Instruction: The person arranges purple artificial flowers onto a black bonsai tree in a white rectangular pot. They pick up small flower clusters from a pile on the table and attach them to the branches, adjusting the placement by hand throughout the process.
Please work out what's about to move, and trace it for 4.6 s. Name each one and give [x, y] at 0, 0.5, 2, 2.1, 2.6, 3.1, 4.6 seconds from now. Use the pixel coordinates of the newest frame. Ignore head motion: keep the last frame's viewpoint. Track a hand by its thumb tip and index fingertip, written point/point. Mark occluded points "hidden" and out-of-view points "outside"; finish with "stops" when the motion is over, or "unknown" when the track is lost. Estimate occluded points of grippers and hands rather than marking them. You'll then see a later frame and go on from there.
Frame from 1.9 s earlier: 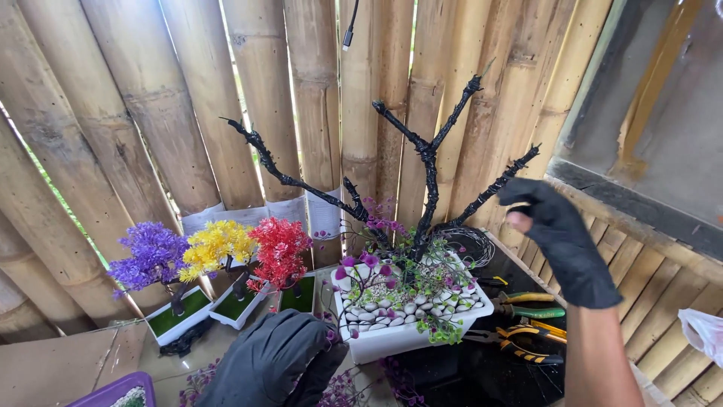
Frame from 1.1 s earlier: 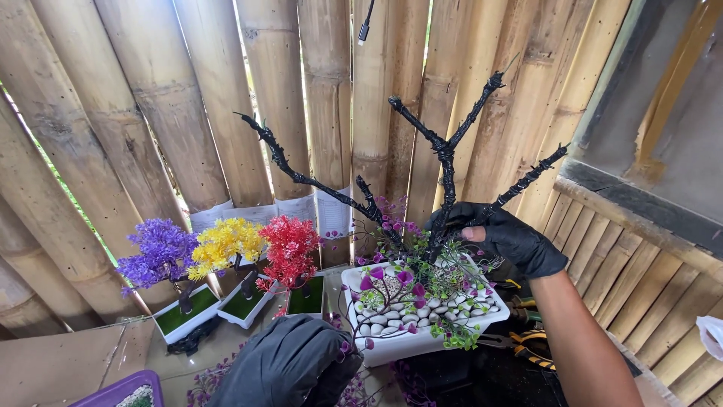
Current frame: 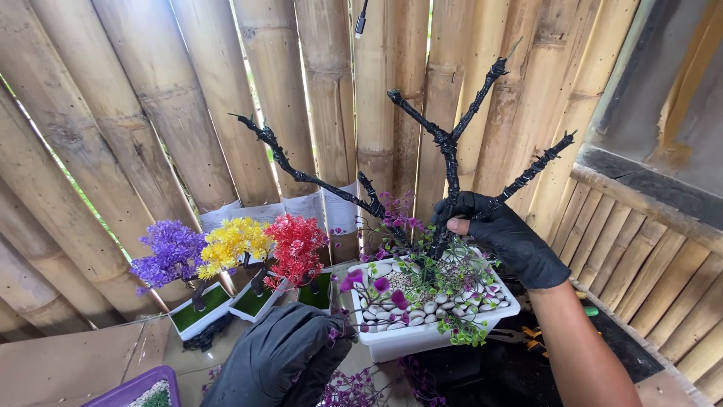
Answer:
purple flower sprig: [373, 300] [369, 308] [356, 318] [362, 319] [371, 315] [378, 318] [408, 274]
left hand: [340, 339]/[338, 342] [335, 337]/[337, 335] [323, 376]/[329, 321] [317, 373]/[323, 323] [341, 350]/[342, 323] [345, 346]/[352, 322] [385, 338]/[389, 298]
right hand: [449, 224]/[439, 211] [450, 227]/[446, 219] [445, 219]/[439, 212] [444, 219]/[438, 213] [452, 221]/[448, 220] [452, 221]/[449, 219] [436, 321]/[429, 291]

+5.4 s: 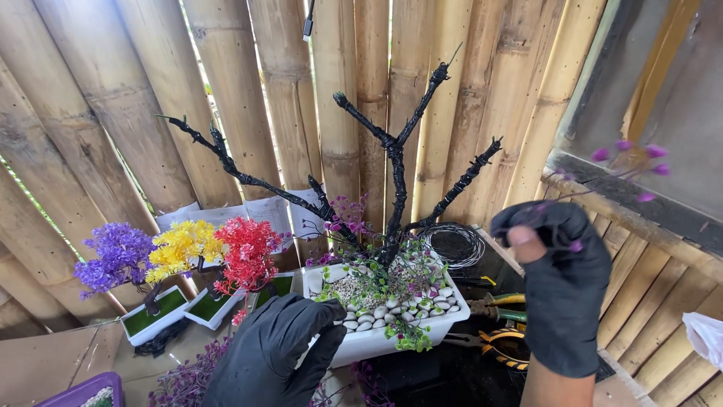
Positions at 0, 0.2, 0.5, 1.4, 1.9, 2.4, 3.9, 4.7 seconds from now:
purple flower sprig: [616, 175] [599, 147] [478, 144] [444, 255] [433, 226] [480, 235] [423, 225] [411, 224]
left hand: [335, 327]/[341, 317] [339, 322]/[346, 309] [387, 276]/[393, 257] [446, 250]/[447, 247] [422, 217]/[420, 203] [447, 231]/[440, 219] [419, 208]/[416, 199] [414, 211]/[414, 199]
right hand: [506, 229]/[520, 227] [520, 190]/[527, 188] [477, 194]/[473, 185] [447, 244]/[447, 233] [465, 222]/[474, 206] [436, 231]/[461, 213] [423, 219]/[425, 211] [423, 220]/[424, 212]

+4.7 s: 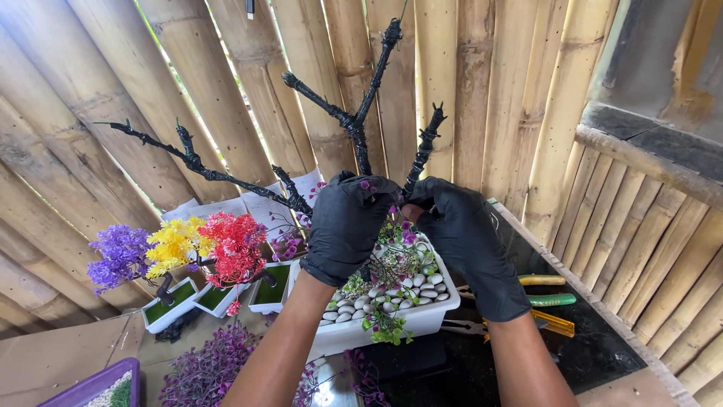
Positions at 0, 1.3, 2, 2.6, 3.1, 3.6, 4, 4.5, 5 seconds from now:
purple flower sprig: [390, 209] [422, 225] [432, 223] [428, 221] [429, 216] [422, 221] [420, 216] [419, 217] [416, 230]
left hand: [394, 194]/[392, 181] [407, 195]/[398, 185] [418, 205]/[402, 173] [394, 210]/[393, 178] [412, 209]/[397, 175] [401, 214]/[391, 183] [399, 205]/[389, 194] [398, 206]/[393, 189] [394, 200]/[387, 180]

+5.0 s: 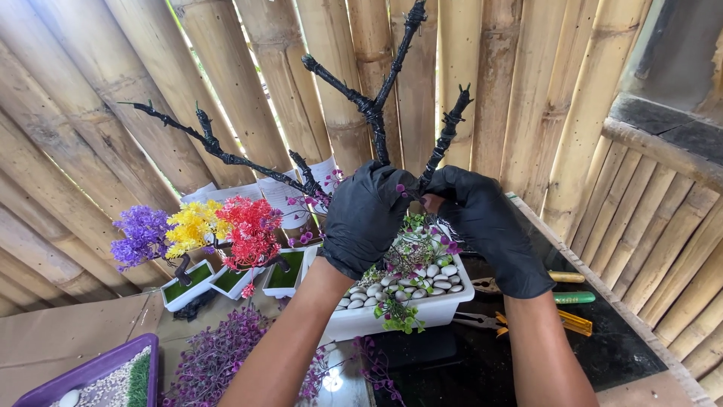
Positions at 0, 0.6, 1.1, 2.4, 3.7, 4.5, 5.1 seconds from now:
purple flower sprig: hidden hidden hidden hidden outside [375, 402] [348, 384]
left hand: [410, 189]/[403, 169] [368, 237]/[359, 191] outside outside outside outside outside/[294, 359]
right hand: [415, 196]/[416, 191] [475, 169]/[470, 151] outside [354, 385]/[354, 377] outside outside [387, 388]/[387, 394]

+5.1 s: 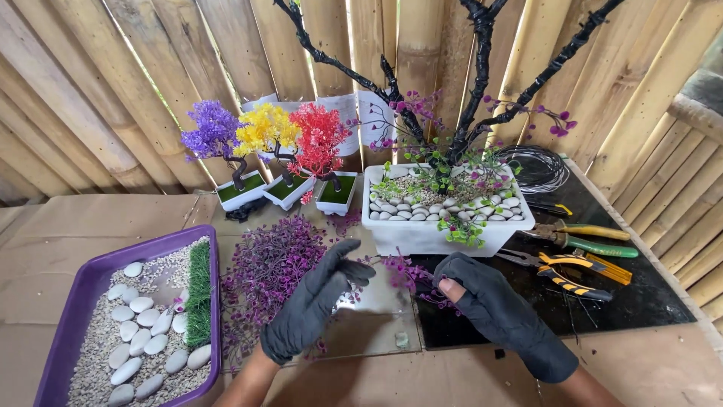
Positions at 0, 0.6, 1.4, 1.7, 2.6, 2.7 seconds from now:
purple flower sprig: [404, 275] [407, 293] [387, 322] [388, 300] [402, 278] [402, 279]
left hand: [349, 281]/[361, 244] [406, 278]/[406, 271] [335, 225]/[338, 225] [344, 249]/[338, 236] [395, 275]/[392, 285] [396, 274]/[394, 283]
right hand: [442, 280]/[439, 288] [437, 289]/[435, 295] [419, 312]/[428, 312] [429, 302]/[427, 296] [435, 299]/[431, 294] [433, 299]/[436, 296]

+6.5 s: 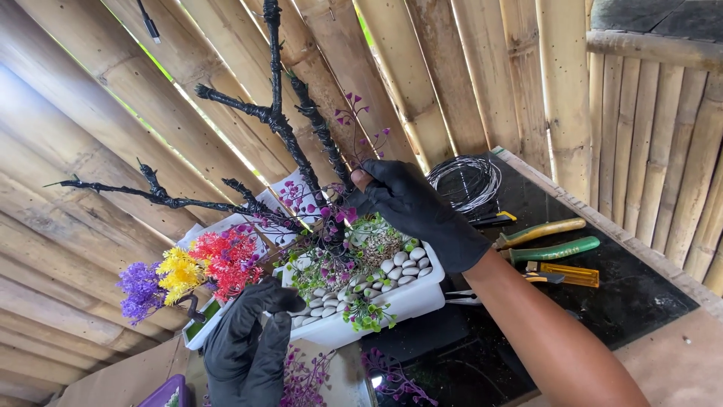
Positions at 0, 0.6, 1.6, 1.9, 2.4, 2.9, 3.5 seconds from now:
purple flower sprig: [359, 127] [357, 115] [394, 105] [403, 116] [383, 123] [386, 124] [367, 131]
left hand: [280, 306]/[292, 301] [314, 239]/[316, 219] [346, 215]/[333, 194] [350, 204]/[327, 190] [347, 191]/[321, 194] [342, 195]/[316, 196] [348, 204]/[319, 195]
right hand: [365, 194]/[360, 168] [356, 170]/[356, 170] [365, 166]/[354, 162] [358, 167]/[357, 169] [349, 179]/[346, 174] stops

